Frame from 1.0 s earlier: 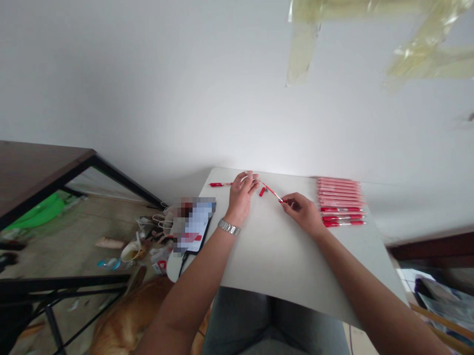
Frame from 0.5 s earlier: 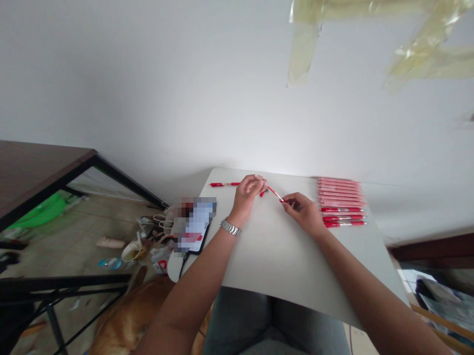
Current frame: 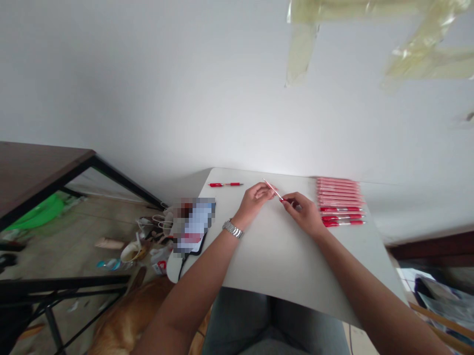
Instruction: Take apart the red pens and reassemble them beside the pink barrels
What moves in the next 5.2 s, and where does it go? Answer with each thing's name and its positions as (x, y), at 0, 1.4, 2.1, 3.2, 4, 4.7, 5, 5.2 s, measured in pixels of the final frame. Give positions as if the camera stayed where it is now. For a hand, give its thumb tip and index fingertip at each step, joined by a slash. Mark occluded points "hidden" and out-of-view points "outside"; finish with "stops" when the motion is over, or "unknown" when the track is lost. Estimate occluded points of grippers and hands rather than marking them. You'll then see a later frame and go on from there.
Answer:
left hand: (275, 191)/(274, 191) (274, 189)/(274, 189) (272, 188)/(271, 187) (269, 186)/(270, 186) (271, 188)/(274, 183) (264, 192)/(265, 187) (264, 194)/(265, 191) (261, 189)/(261, 185)

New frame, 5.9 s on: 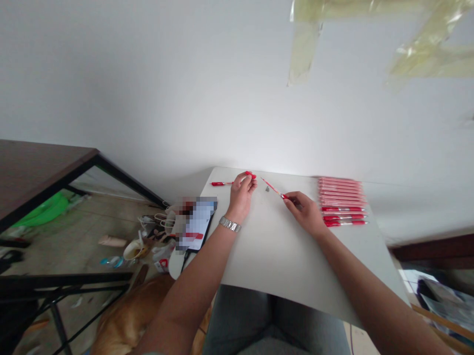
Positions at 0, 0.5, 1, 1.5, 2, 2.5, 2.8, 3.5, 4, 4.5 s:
red rubber grip: (252, 176) (254, 176) (266, 183) (270, 184) (274, 181) (274, 181) (274, 181) (269, 186) (269, 186) (276, 179)
small metal pen spring: hidden hidden hidden hidden hidden (266, 190) (264, 183) (260, 179) (262, 180) hidden
left hand: (253, 176)/(250, 176) (255, 177)/(253, 176) (268, 184)/(265, 184) (272, 187)/(270, 185) (263, 188)/(265, 183) (267, 193)/(270, 189) (266, 185)/(266, 184) (257, 177)/(257, 174) (258, 177)/(258, 175) (263, 187)/(264, 185)

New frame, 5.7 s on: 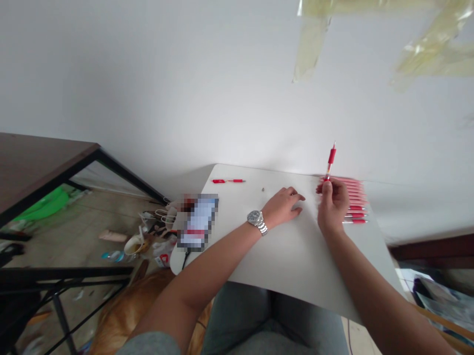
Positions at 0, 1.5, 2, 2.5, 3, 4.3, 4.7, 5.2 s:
red pen upper body with refill: (327, 177) (325, 178) (290, 193) (286, 196) stops
clear pen barrel: (330, 163) (326, 164) (283, 184) (278, 188) stops
red rubber grip: (332, 156) (326, 156) (279, 179) (274, 183) stops
small metal pen spring: hidden (303, 194) (271, 175) (266, 175) (265, 177) (270, 175) (267, 178) hidden
silver pen tip cone: (263, 189) (263, 189) (263, 189) (263, 189) (263, 189) (264, 175) (266, 172) (269, 175)
left hand: (301, 209)/(305, 201) (300, 193)/(301, 195) (272, 178)/(270, 175) (262, 174)/(260, 172) (265, 175)/(263, 172) (264, 178)/(263, 177) (261, 175)/(260, 171) (266, 178)/(266, 175)
right hand: (328, 183)/(325, 184) (326, 183)/(323, 184) (291, 198)/(291, 196) (288, 200)/(288, 199) stops

